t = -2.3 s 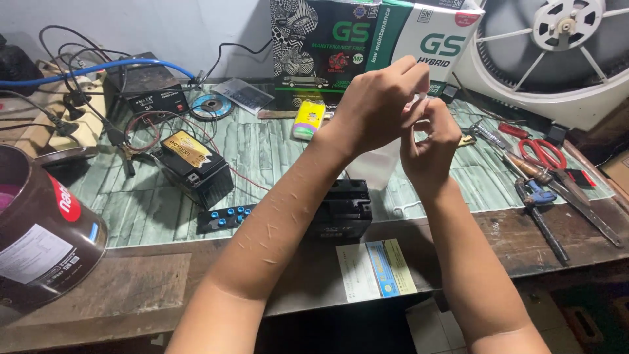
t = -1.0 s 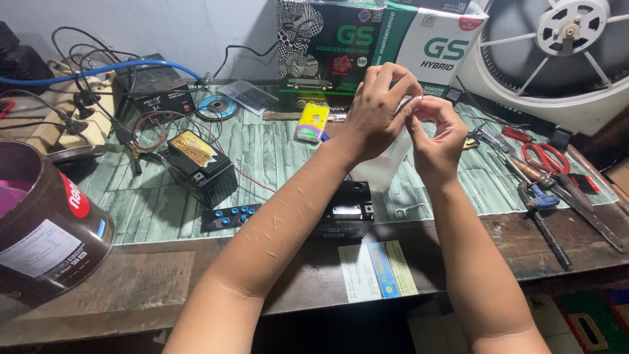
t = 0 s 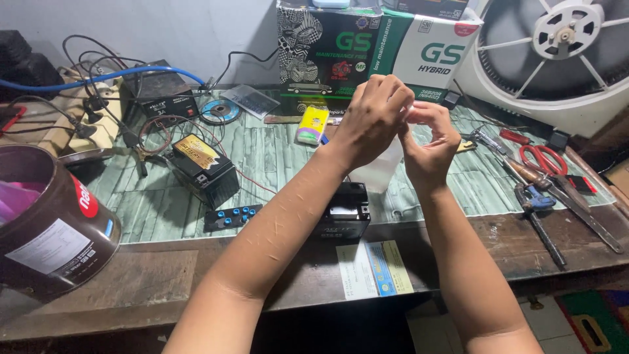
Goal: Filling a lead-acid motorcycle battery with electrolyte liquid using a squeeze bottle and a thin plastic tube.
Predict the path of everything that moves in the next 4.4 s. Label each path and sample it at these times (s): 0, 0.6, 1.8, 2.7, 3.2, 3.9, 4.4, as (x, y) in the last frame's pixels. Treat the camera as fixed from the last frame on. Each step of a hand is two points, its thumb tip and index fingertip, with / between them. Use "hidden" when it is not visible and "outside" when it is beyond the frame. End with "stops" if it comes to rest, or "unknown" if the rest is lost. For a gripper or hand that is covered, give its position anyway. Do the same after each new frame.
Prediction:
left hand: (407, 110)/(407, 107) (413, 112)/(408, 107) (410, 108)/(401, 108) (393, 119)/(391, 112) (397, 121)/(389, 118) (390, 115)/(388, 113) (392, 114)/(392, 108)
right hand: (396, 115)/(404, 113) (407, 114)/(410, 115) (402, 112)/(399, 122) (389, 124)/(393, 132) (385, 129)/(388, 131) (386, 125)/(392, 123) (386, 123)/(395, 125)

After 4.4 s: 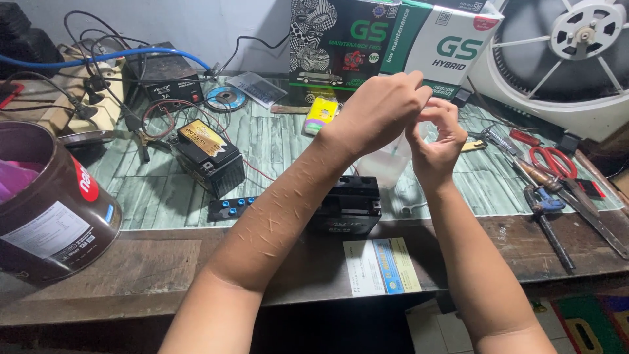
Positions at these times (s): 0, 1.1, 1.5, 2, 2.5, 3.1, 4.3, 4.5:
thin clear syringe with white plunger: hidden (406, 119) (407, 116) hidden hidden (406, 107) (470, 106) (497, 106)
left hand: (410, 107)/(411, 101) (407, 96)/(412, 99) (406, 93)/(413, 93) (404, 87)/(414, 89) (401, 80)/(412, 81) (395, 74)/(405, 78) (344, 11)/(336, 16) outside/(275, 10)
right hand: (404, 117)/(412, 119) (403, 119)/(408, 120) (403, 120)/(407, 122) (404, 121)/(408, 124) (403, 122)/(407, 123) (401, 123)/(405, 121) (454, 102)/(506, 99) (484, 99)/(534, 97)

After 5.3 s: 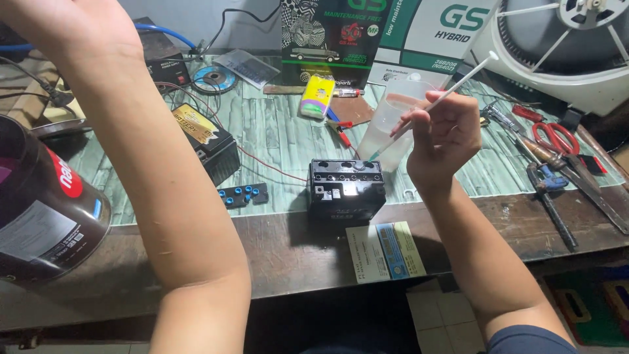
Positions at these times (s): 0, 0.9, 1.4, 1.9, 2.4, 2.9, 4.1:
thin clear syringe with white plunger: (432, 105) (387, 131) (395, 142) (397, 138) (388, 138) (385, 136) (382, 150)
left hand: outside/(268, 15) (428, 52)/(408, 67) (446, 57)/(431, 105) (441, 78)/(425, 129) (433, 80)/(419, 130) (428, 84)/(419, 143) (422, 122)/(383, 160)
right hand: (413, 114)/(427, 95) (442, 117)/(389, 114) outside/(419, 48) (457, 14)/(419, 72) (446, 8)/(395, 83) (435, 10)/(375, 83) (420, 27)/(370, 90)

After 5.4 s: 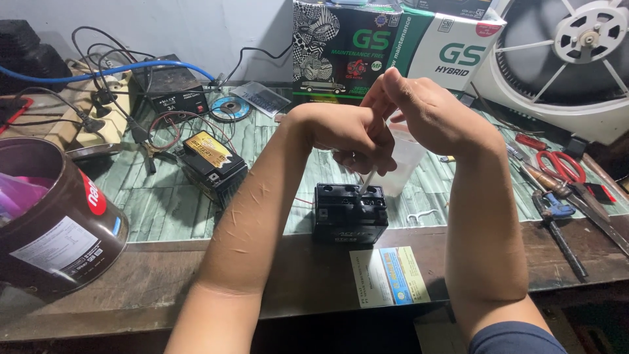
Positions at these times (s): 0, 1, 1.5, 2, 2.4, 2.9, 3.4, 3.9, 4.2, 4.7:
thin clear syringe with white plunger: (371, 173) (416, 92) (428, 92) (420, 106) (416, 106) (412, 120) (411, 125) (408, 120) stops
left hand: (392, 167)/(377, 172) (446, 65)/(423, 85) (423, 113)/(421, 85) (417, 114)/(417, 102) (417, 113)/(415, 103) (428, 117)/(415, 113) (425, 122)/(415, 118) (426, 120)/(411, 113) (418, 114)/(410, 114) (420, 117)/(409, 116)
right hand: (389, 72)/(368, 121) (414, 101)/(424, 97) (433, 95)/(436, 99) (434, 95)/(448, 122) (417, 97)/(434, 117) (403, 100)/(437, 118) (413, 115)/(427, 120) (410, 111)/(431, 113) (416, 103)/(435, 113) (427, 101)/(433, 104)

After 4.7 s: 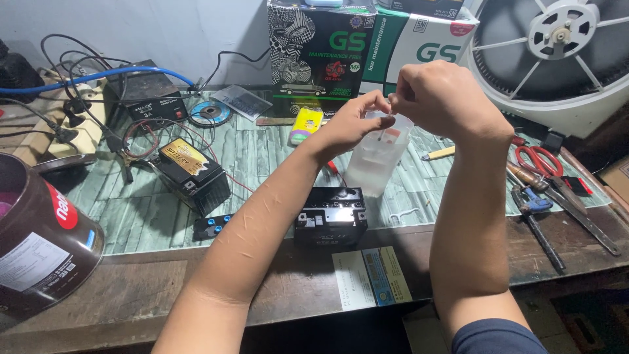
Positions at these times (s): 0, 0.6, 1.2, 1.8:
thin clear syringe with white plunger: (387, 118) (389, 111) (396, 100) (383, 88)
left hand: (397, 118)/(386, 118) (393, 121)/(385, 120) (401, 115)/(389, 110) (396, 97)/(378, 96)
right hand: (403, 102)/(409, 105) (398, 80)/(421, 87) (403, 61)/(427, 70) (377, 103)/(371, 104)

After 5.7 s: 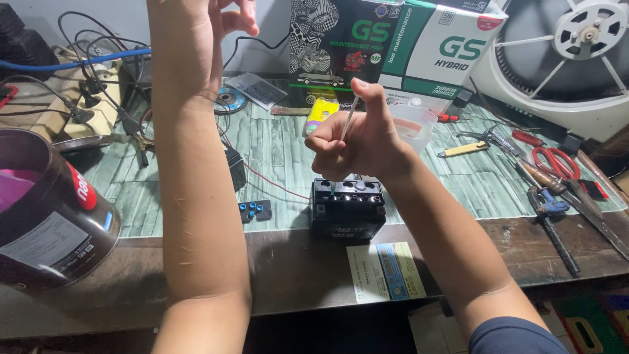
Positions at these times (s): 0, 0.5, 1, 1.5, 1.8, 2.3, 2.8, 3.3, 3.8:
thin clear syringe with white plunger: (348, 126) (343, 131) (341, 149) (340, 131) (446, 88) (436, 98) (424, 107) (413, 111) (406, 120)
right hand: (367, 80)/(347, 148) (350, 93)/(340, 144) (346, 120)/(334, 146) (347, 118)/(331, 132) (472, 51)/(452, 67) (439, 70)/(427, 82) (431, 92)/(435, 98) (414, 97)/(445, 113) (410, 97)/(438, 107)

